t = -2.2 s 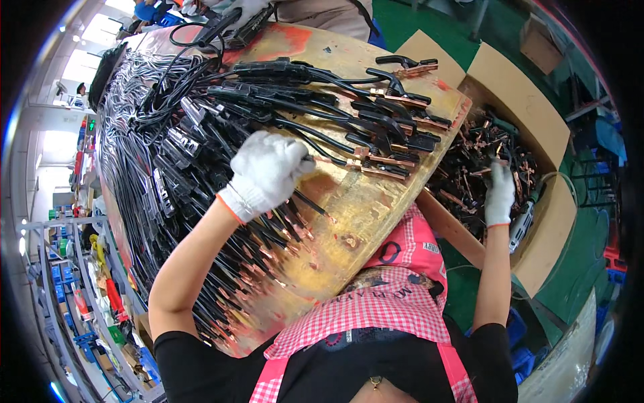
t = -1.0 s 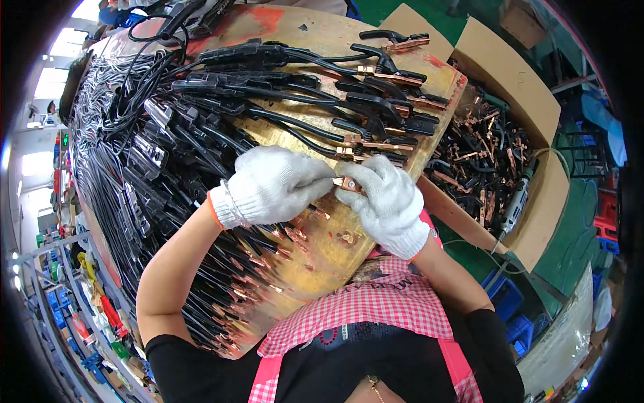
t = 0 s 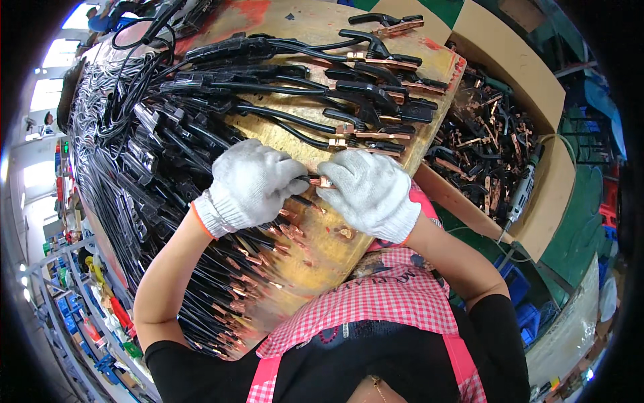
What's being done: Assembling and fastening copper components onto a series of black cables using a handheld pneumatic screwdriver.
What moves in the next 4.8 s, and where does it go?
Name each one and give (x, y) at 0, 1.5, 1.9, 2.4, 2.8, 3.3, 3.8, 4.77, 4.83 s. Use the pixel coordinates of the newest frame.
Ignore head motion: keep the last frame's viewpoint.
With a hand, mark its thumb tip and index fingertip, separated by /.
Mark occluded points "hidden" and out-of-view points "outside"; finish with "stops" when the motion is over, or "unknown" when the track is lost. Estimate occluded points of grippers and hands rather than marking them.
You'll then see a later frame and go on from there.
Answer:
silver pneumatic screwdriver: (522, 191) (519, 167) (476, 115) (416, 133) (423, 148) (407, 165) (528, 159) (526, 194) (526, 194)
copper clamp with black lever: (337, 182) (351, 173) (354, 172) (365, 172) (368, 170) (368, 174) (369, 135) (369, 147) (369, 147)
black cable with copper tip: (262, 173) (273, 162) (276, 164) (285, 166) (290, 166) (290, 168) (280, 139) (280, 132) (280, 132)
left hand: (298, 186)/(292, 177) (325, 182)/(324, 159) (324, 181)/(318, 164) (331, 185)/(324, 167) (322, 180)/(323, 166) (323, 179)/(321, 166) (330, 142)/(330, 123) (274, 197)/(274, 185) (275, 204)/(279, 187)
right hand: (324, 192)/(327, 172) (528, 145)/(520, 149) (423, 105)/(407, 85) (379, 133)/(379, 93) (379, 134)/(387, 100) (368, 138)/(369, 100) (512, 142)/(515, 141) (469, 141)/(479, 135) (476, 137)/(484, 134)

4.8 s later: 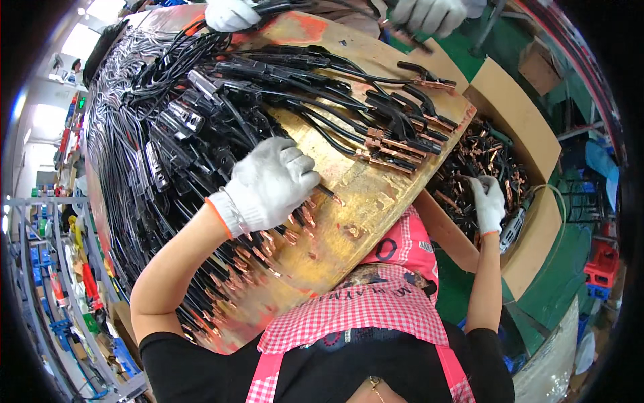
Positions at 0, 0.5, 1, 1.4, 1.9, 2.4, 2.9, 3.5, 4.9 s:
silver pneumatic screwdriver: (513, 227) (513, 227) (513, 227) (513, 227) (513, 227) (513, 227) (513, 227) (513, 227) (501, 189)
copper clamp with black lever: hidden (478, 231) (459, 214) (400, 210) (370, 182) (364, 187) (361, 186) (357, 185) (377, 179)
black cable with copper tip: (274, 161) (302, 146) (308, 153) (304, 152) (305, 162) (302, 169) (299, 167) (296, 163) (309, 155)
left hand: (296, 195)/(304, 180) (326, 168)/(324, 164) (342, 169)/(354, 159) (344, 161)/(345, 158) (338, 175)/(342, 169) (341, 182)/(338, 184) (334, 182)/(324, 188) (321, 179)/(318, 174) (352, 180)/(354, 161)
right hand: (475, 180)/(482, 178) (479, 198)/(470, 199) (474, 183)/(440, 179) (408, 203)/(406, 195) (355, 189)/(364, 167) (353, 195)/(355, 174) (345, 191)/(352, 178) (343, 191)/(347, 172) (519, 172)/(508, 164)

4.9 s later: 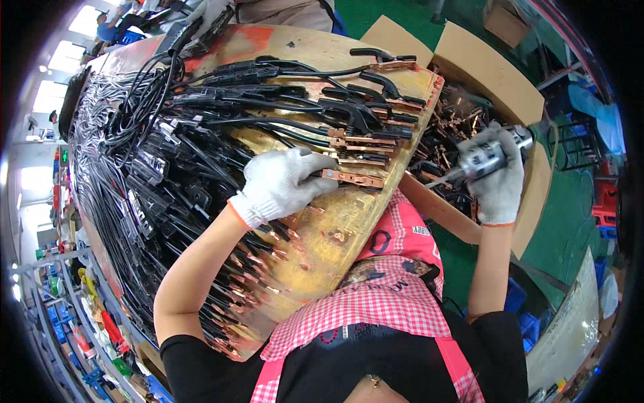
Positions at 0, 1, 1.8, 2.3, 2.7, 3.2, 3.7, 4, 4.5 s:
silver pneumatic screwdriver: (487, 158) (428, 141) (442, 146) (441, 141) (496, 128) (510, 168) (506, 163) (506, 169) (512, 187)
copper clamp with black lever: (352, 178) (362, 178) (364, 179) (360, 182) (349, 173) (357, 162) stops
black cable with copper tip: (280, 169) (296, 178) (298, 178) (294, 177) (282, 165) (294, 145) stops
left hand: (327, 185)/(325, 165) (336, 187)/(328, 171) (338, 184)/(326, 175) (337, 185)/(329, 171) (315, 170)/(318, 157) (346, 172)/(343, 133) (278, 196)/(280, 187) (260, 235)/(257, 227) (278, 188)/(279, 183)
right hand: (503, 137)/(490, 130) (388, 126)/(380, 100) (358, 158)/(369, 108) (368, 131)/(370, 106) (471, 127)/(467, 123) (498, 163)/(511, 151) (494, 145)/(501, 143) (494, 154)/(503, 148) (524, 151)/(523, 148)

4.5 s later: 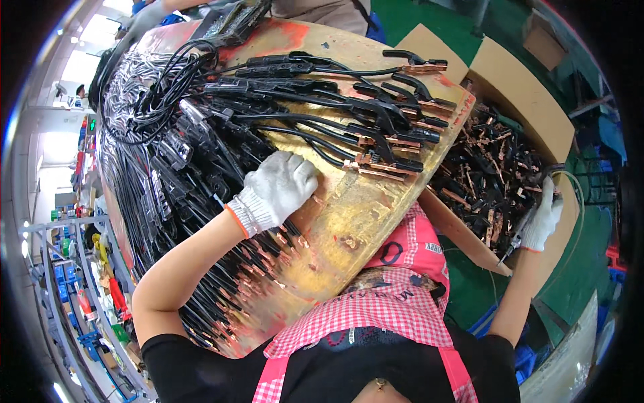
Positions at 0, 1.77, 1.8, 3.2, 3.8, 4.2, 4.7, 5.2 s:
silver pneumatic screwdriver: (531, 217) (527, 224) (527, 224) (527, 224) (531, 213) (516, 179) (455, 157) (439, 168)
copper clamp with black lever: hidden (358, 201) (359, 200) (356, 201) (374, 193) (376, 185) (379, 190) (382, 191)
black cable with copper tip: (287, 173) (299, 186) (300, 186) (300, 179) (308, 180) (310, 176) (313, 182) (318, 184)
left hand: (301, 184)/(302, 180) (333, 200)/(333, 202) (333, 200)/(333, 202) (324, 201)/(326, 193) (343, 198)/(348, 178) (350, 192)/(354, 173) (357, 195)/(352, 180) (356, 198)/(357, 182)
right hand: (549, 183)/(548, 179) (351, 210)/(350, 189) (350, 210)/(349, 189) (356, 208)/(363, 184) (522, 205)/(531, 207) (508, 170)/(510, 147) (401, 157)/(397, 134) (406, 170)/(409, 128)

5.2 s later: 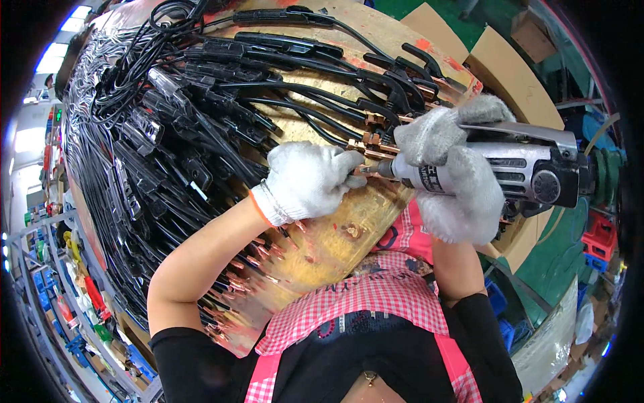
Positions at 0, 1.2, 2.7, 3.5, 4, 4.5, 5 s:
silver pneumatic screwdriver: (488, 169) (511, 182) hidden hidden (512, 210) stops
copper clamp with black lever: (380, 173) (375, 174) (381, 148) (416, 165) (413, 137) (438, 140) (438, 140)
black cable with copper tip: (310, 166) (312, 164) (265, 147) (298, 150) (329, 108) (355, 109) (355, 109)
black cable with copper tip: hidden hidden hidden hidden (324, 167) (290, 154) (293, 136)
left hand: (352, 181)/(353, 163) (356, 177)/(349, 164) (349, 174)/(324, 166) (358, 191)/(353, 175) (353, 132)/(346, 125) (275, 188)/(268, 175) (311, 170)/(317, 156)
right hand: (446, 164)/(447, 117) (435, 155)/(440, 116) (370, 154)/(387, 135) (399, 188)/(405, 152) (427, 157)/(432, 139) (353, 197)/(355, 171) (324, 174)/(338, 171)

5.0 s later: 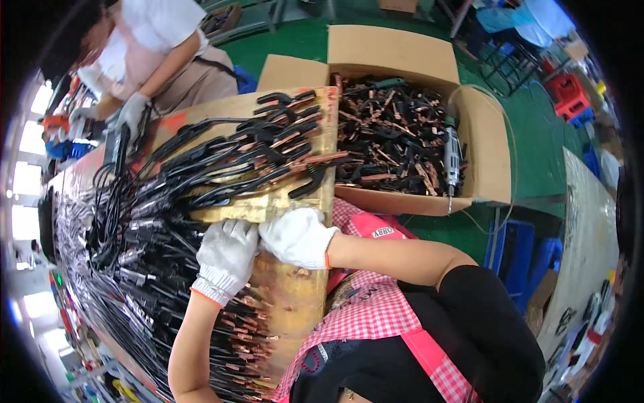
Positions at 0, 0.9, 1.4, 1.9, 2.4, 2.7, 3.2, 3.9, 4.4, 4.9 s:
silver pneumatic screwdriver: (453, 156) (453, 156) (453, 156) (453, 156) (453, 156) (453, 156) (453, 156) (446, 145) (265, 154) (261, 173)
copper clamp with black lever: hidden (402, 135) (296, 227) (291, 230) (285, 235) (278, 238) (280, 236) (295, 215) stops
black cable with copper tip: (236, 227) (234, 240) (239, 245) (240, 248) (242, 251) (236, 257) (238, 252) (248, 242) (247, 239) (255, 241)
left hand: (253, 245)/(251, 233) (265, 238)/(270, 230) (260, 240)/(264, 231) (264, 243)/(266, 235) (267, 246)/(269, 250) (256, 254)/(257, 244) (260, 253)/(259, 240) (278, 235)/(271, 219) (277, 232)/(268, 226) (280, 236)/(270, 226)
right hand: (264, 243)/(275, 234) (393, 142)/(404, 139) (289, 240)/(292, 226) (283, 246)/(283, 229) (285, 245)/(276, 231) (280, 246)/(274, 232) (279, 248)/(271, 229) (445, 120)/(440, 122) (265, 148)/(255, 134) (263, 185)/(251, 175)

